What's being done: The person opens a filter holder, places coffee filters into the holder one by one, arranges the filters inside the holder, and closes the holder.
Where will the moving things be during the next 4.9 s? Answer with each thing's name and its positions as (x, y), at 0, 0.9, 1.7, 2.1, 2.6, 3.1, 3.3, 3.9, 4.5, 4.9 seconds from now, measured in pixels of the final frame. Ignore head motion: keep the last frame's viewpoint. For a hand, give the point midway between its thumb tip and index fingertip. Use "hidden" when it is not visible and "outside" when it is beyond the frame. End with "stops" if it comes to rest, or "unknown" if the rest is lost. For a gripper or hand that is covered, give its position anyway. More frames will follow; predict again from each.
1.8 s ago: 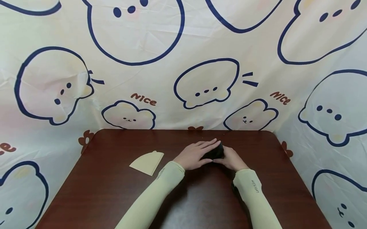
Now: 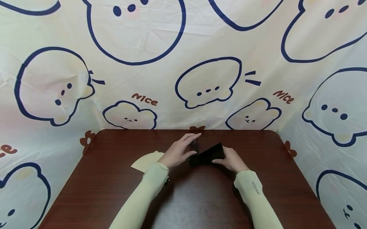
beige paper coffee filter: (145, 162) (145, 162) (145, 162) (145, 162) (145, 162) (145, 162) (145, 162) (158, 161) stops
left hand: (195, 143) (183, 145) (176, 149) (176, 149) (177, 148) (165, 150) (160, 158) (151, 158) stops

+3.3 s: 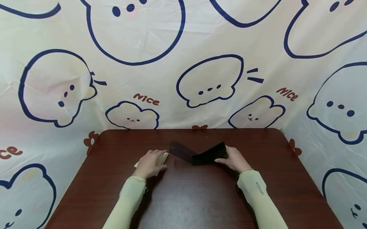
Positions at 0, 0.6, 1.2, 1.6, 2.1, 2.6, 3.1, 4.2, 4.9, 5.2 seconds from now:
beige paper coffee filter: (157, 163) (157, 161) (157, 162) (154, 162) (154, 162) (154, 161) (153, 161) (152, 162) (151, 162) (149, 170)
left hand: (163, 158) (154, 158) (155, 157) (155, 157) (155, 156) (156, 159) (156, 160) (156, 160) (155, 160) (152, 159)
right hand: (215, 149) (215, 150) (215, 151) (214, 151) (212, 155) stops

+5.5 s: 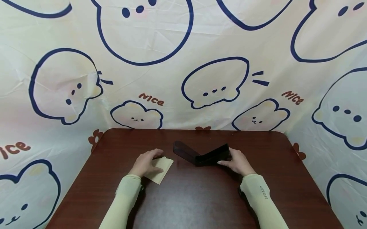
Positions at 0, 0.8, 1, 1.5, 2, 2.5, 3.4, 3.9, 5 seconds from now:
beige paper coffee filter: (160, 169) (159, 170) (159, 170) (159, 170) (159, 170) (159, 170) (158, 155) (158, 148) (172, 131)
left hand: (159, 161) (160, 164) (160, 164) (161, 163) (160, 161) (160, 160) (154, 147) (153, 145) (167, 127)

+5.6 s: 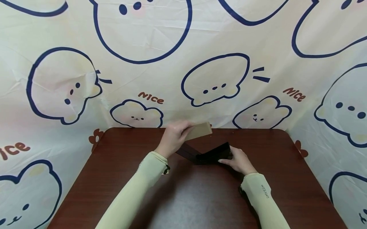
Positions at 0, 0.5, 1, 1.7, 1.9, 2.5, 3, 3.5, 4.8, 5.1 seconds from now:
beige paper coffee filter: (198, 131) (208, 138) (213, 143) (215, 148) (215, 148) (216, 151) (217, 152) (217, 152) (218, 151) (214, 152)
left hand: (191, 127) (202, 133) (208, 139) (209, 144) (209, 144) (210, 148) (210, 145) (210, 147) (210, 145) (207, 140)

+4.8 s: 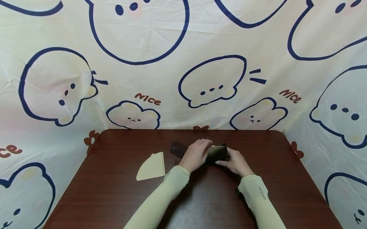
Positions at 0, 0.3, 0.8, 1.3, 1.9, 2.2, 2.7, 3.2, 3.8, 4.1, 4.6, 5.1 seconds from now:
beige paper coffee filter: (152, 167) (152, 167) (152, 167) (152, 167) (153, 165) (154, 165) (155, 165) (155, 165) (158, 160) (157, 159) (155, 144) (156, 135)
left hand: (207, 147) (204, 142) (168, 133) (145, 151) (148, 164) (150, 166) (151, 167) (153, 167) (154, 162) (151, 160) (147, 145) (147, 136)

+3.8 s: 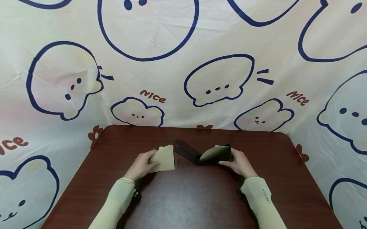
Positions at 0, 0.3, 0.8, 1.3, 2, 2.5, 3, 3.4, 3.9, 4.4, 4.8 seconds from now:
beige paper coffee filter: (162, 158) (162, 157) (160, 142) (162, 133) (178, 129) (200, 133) (214, 141) (218, 147) (220, 149) stops
left hand: (157, 159) (154, 157) (151, 143) (152, 133) (169, 128) (189, 133) (203, 140) (208, 144) (211, 148) (210, 151) (210, 152)

